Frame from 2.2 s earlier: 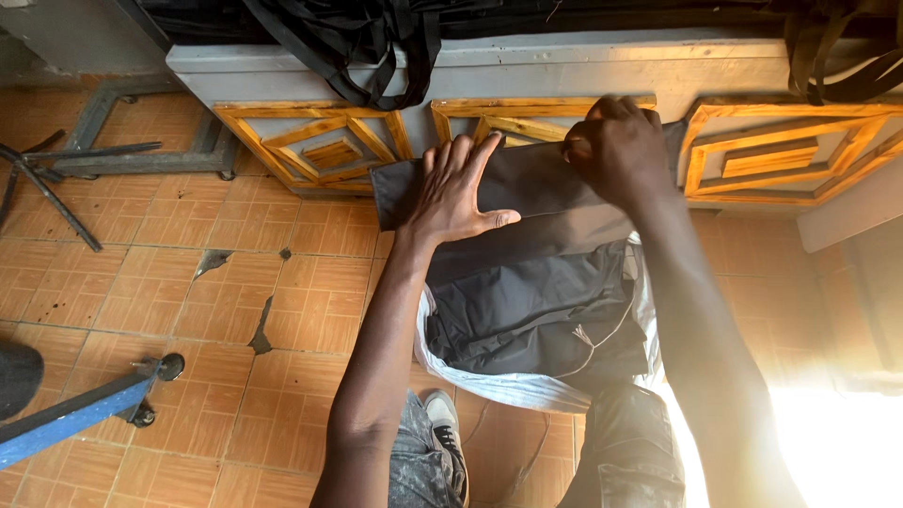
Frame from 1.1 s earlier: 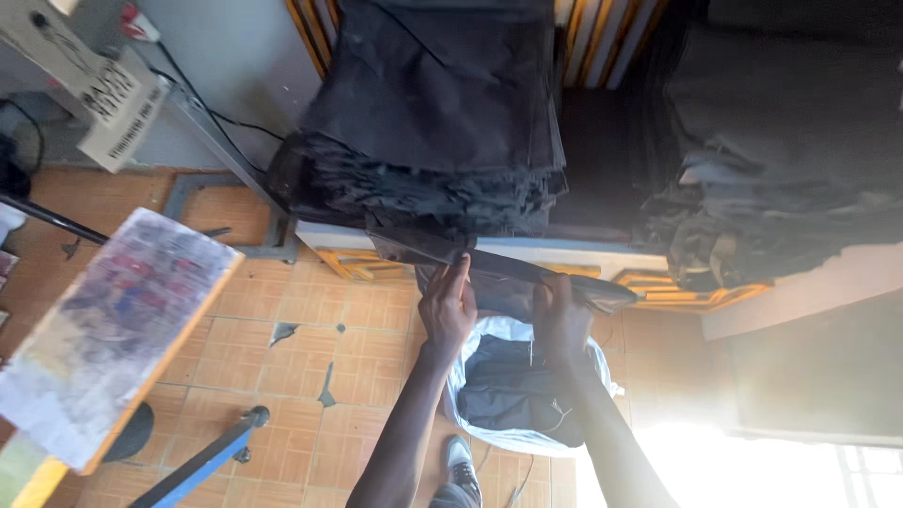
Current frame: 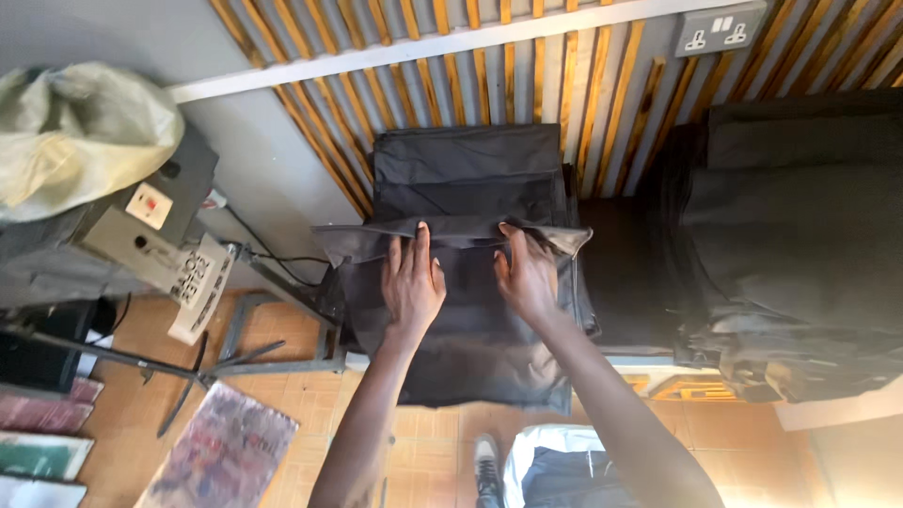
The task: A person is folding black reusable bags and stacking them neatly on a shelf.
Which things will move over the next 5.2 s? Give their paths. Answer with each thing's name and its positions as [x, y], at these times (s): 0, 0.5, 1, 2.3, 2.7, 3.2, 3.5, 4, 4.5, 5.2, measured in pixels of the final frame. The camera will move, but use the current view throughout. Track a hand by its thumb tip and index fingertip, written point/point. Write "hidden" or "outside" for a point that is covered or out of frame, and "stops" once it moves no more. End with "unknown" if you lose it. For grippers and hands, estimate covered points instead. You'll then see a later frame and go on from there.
black reusable bag: [473, 303] [472, 318] [481, 262] [469, 240] stops
left hand: [434, 262]/[427, 226] [452, 236]/[447, 207] [464, 199]/[456, 157] [434, 158]/[416, 138] [428, 152]/[415, 135] [460, 220]/[445, 191] [462, 221]/[443, 193] [463, 222]/[446, 196] [471, 272]/[462, 252] [480, 309]/[459, 286]
right hand: [503, 255]/[504, 227] [490, 233]/[500, 216] [500, 189]/[513, 158] [496, 140]/[517, 133] [481, 159]/[506, 141] [460, 216]/[490, 198] [460, 216]/[489, 198] [466, 251]/[487, 236] [468, 284]/[487, 261] [490, 311]/[514, 286]

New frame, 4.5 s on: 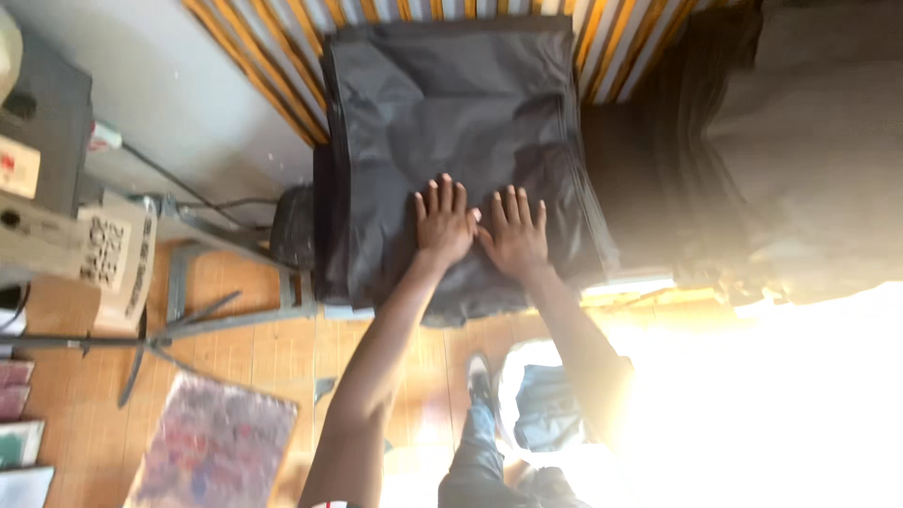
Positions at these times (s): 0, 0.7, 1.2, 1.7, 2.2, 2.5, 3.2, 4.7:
black reusable bag: hidden hidden hidden hidden hidden [600, 421] [569, 403] [570, 414]
left hand: [477, 214]/[461, 189] [495, 259]/[465, 232] [552, 362]/[541, 323] [618, 454]/[617, 429] [596, 431]/[599, 416] [585, 415]/[586, 403] [574, 415]/[563, 408] [566, 408]/[562, 399]
right hand: [477, 229]/[495, 199] [509, 261]/[532, 227] [563, 337]/[572, 341] [644, 428]/[647, 428] [627, 403]/[633, 409] [616, 396]/[618, 398] [587, 386]/[585, 385] [588, 398]/[591, 389]

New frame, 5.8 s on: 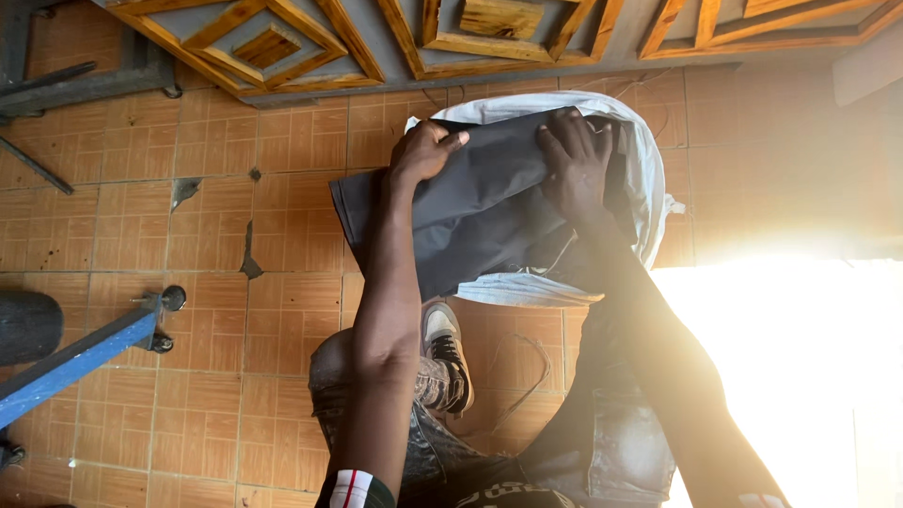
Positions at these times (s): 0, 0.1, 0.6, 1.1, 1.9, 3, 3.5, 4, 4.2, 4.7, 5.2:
black reusable bag: [473, 205] [476, 215] [487, 221] [467, 209] [478, 197] [459, 123] outside hidden hidden hidden hidden
left hand: [461, 138]/[449, 162] [464, 150]/[455, 169] [492, 157]/[490, 143] [455, 118]/[459, 119] [448, 113]/[454, 46] [420, 82]/[392, 18] outside unknown
right hand: [551, 172]/[542, 133] [563, 164]/[546, 154] [532, 162]/[568, 157] [501, 189]/[491, 143] [494, 79]/[493, 81] [472, 54]/outside outside unknown

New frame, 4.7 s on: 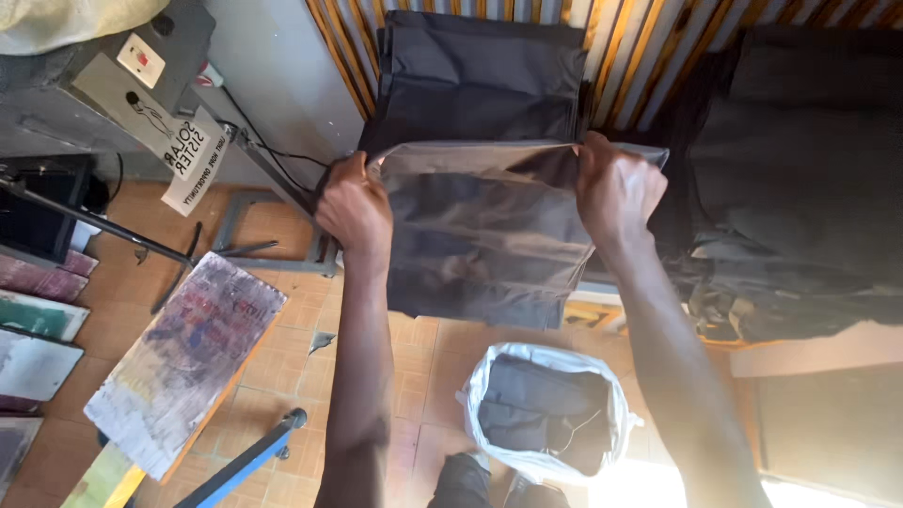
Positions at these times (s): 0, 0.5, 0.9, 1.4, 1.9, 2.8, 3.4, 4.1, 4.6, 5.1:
black reusable bag: [487, 233] [474, 184] [474, 208] [453, 160] [467, 144] [472, 140] stops
left hand: [366, 170]/[365, 160] [407, 122]/[373, 85] [403, 112]/[402, 95] [372, 39]/[376, 37] [432, 61]/[399, 21] [446, 49]/[417, 17] [443, 43]/[417, 13] [445, 40]/[424, 19] [461, 114]/[447, 79] [469, 128]/[458, 96]
right hand: [580, 147]/[582, 142] [529, 115]/[542, 90] [540, 123]/[548, 112] [494, 94]/[517, 62] [501, 84]/[529, 43] [512, 41]/[541, 29] [511, 46]/[542, 29] [500, 45]/[534, 27] [488, 95]/[520, 84] [490, 121]/[520, 108]

